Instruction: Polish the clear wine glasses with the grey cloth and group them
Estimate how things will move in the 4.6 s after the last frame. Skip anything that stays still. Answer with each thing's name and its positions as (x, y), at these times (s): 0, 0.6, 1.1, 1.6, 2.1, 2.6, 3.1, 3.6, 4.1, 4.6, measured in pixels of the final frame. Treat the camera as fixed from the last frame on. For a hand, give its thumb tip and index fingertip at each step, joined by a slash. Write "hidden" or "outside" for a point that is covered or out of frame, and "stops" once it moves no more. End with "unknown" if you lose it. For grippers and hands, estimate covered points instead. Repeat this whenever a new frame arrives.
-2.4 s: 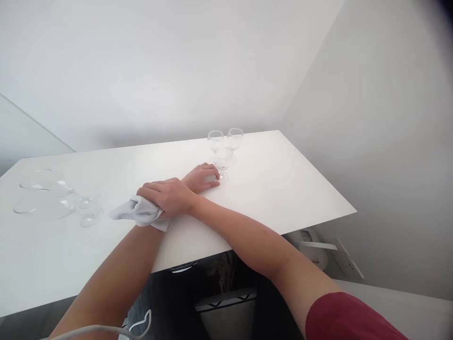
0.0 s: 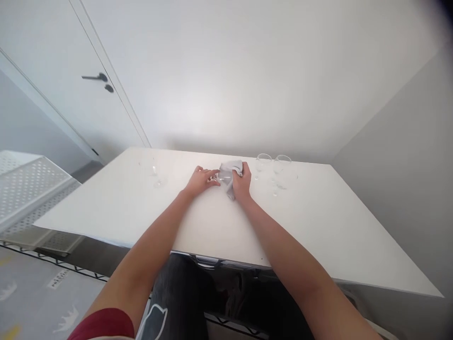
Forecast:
grey cloth: (230, 176) (225, 173) (223, 173) (224, 174) (222, 175) (229, 170) (224, 161) (226, 174) (219, 170) (213, 180)
clear wine glass: (224, 178) (220, 174) (219, 174) (219, 174) (217, 175) (207, 160) (209, 162) (221, 175) (216, 164) (210, 166)
left hand: (221, 183)/(220, 174) (219, 179)/(216, 170) (219, 180)/(216, 170) (219, 180)/(215, 170) (220, 180)/(215, 172) (207, 164)/(208, 164) (208, 161)/(213, 171) (221, 178)/(217, 177) (215, 167)/(209, 172) (212, 170)/(213, 156)
right hand: (234, 172)/(235, 169) (226, 172)/(227, 162) (225, 168)/(223, 167) (226, 168)/(225, 162) (223, 169)/(221, 166) (236, 164)/(240, 169) (222, 168)/(223, 174) (228, 163)/(224, 169) (225, 164)/(219, 170) (211, 174)/(214, 177)

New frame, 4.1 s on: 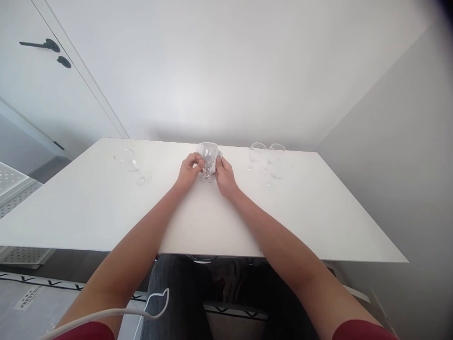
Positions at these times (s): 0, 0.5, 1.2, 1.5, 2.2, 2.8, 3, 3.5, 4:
grey cloth: (211, 162) (204, 174) (200, 187) (201, 186) (208, 183) (208, 180) (212, 171) (207, 207) (210, 213)
clear wine glass: (208, 157) (202, 158) (199, 159) (200, 159) (199, 157) (203, 159) (197, 155) (205, 157) (213, 162)
left hand: (206, 159)/(199, 166) (204, 163)/(203, 148) (198, 159)/(203, 149) (198, 159)/(202, 149) (203, 167)/(196, 144) (207, 169)/(197, 146) (200, 162)/(190, 141) (207, 164)/(200, 145) (215, 176)/(210, 156)
right hand: (217, 156)/(210, 163) (202, 167)/(206, 171) (201, 170)/(202, 173) (203, 167)/(204, 173) (214, 159)/(211, 161) (219, 160)/(217, 162) (216, 164)/(215, 161) (197, 208)/(204, 206) (200, 218)/(203, 215)

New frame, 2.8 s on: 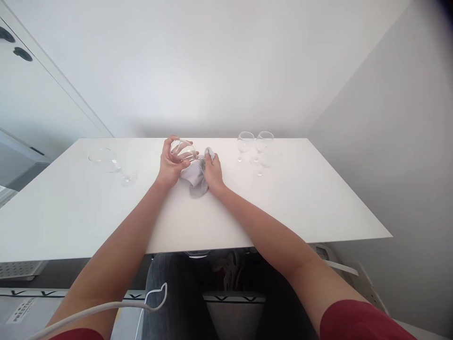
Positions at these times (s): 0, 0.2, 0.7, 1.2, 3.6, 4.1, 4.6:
grey cloth: (197, 175) (200, 165) (194, 203) (199, 208) hidden hidden (200, 182)
clear wine glass: (183, 152) (177, 149) (187, 151) (196, 155) (248, 159) stops
left hand: (191, 163)/(180, 140) (184, 156)/(173, 135) (193, 158)/(184, 138) (203, 170)/(196, 150) (232, 181)/(240, 173) (232, 181)/(239, 171) unknown
right hand: (207, 153)/(205, 155) (203, 157)/(201, 154) (182, 205)/(192, 202) (187, 215)/(191, 211) unknown

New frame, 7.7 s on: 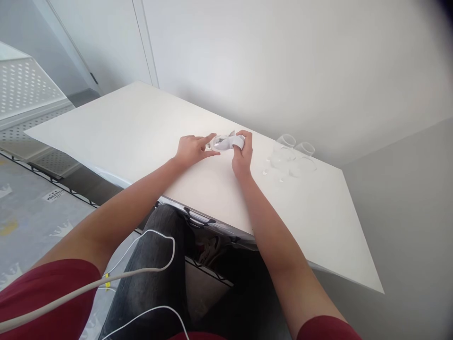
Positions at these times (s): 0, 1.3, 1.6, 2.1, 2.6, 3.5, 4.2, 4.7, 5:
grey cloth: (228, 143) (222, 139) (231, 134) (236, 144) (228, 137) (235, 139) (225, 144) (219, 147) (213, 150)
clear wine glass: (220, 144) (224, 144) (223, 135) (225, 153) (220, 129) (225, 140) (212, 131) (207, 130) (205, 133)
left hand: (221, 155)/(214, 139) (216, 150)/(214, 157) (214, 139)/(214, 142) (221, 158)/(217, 148) (211, 139)/(214, 133) (216, 145)/(214, 143) (219, 144)/(210, 129) (215, 138)/(214, 142) (210, 130)/(215, 133)
right hand: (233, 141)/(235, 137) (232, 142)/(225, 132) (232, 139)/(227, 127) (230, 142)/(226, 135) (226, 141)/(234, 122) (240, 135)/(233, 131) (222, 143)/(223, 147) (216, 143)/(218, 141) (209, 152)/(210, 148)

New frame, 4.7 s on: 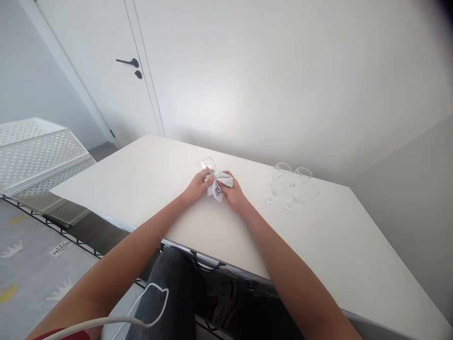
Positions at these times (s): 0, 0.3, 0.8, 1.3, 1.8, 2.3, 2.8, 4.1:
grey cloth: (220, 183) (215, 187) (236, 177) (210, 192) (215, 189) (215, 185) (208, 196) (263, 229)
clear wine glass: (207, 169) (206, 172) (203, 170) (200, 168) (203, 170) (202, 170) (205, 171) (267, 200)
left hand: (216, 176)/(215, 178) (210, 170)/(215, 171) (206, 165)/(209, 166) (202, 163)/(207, 162) (196, 165)/(209, 163) (199, 166)/(208, 162) (210, 174)/(210, 166) (216, 181)/(201, 187)
right hand: (217, 180)/(219, 177) (211, 189)/(212, 184) (229, 184)/(232, 174) (215, 181)/(205, 184) (215, 181)/(209, 187) (214, 183)/(215, 186) (210, 201)/(203, 194) (265, 236)/(257, 220)

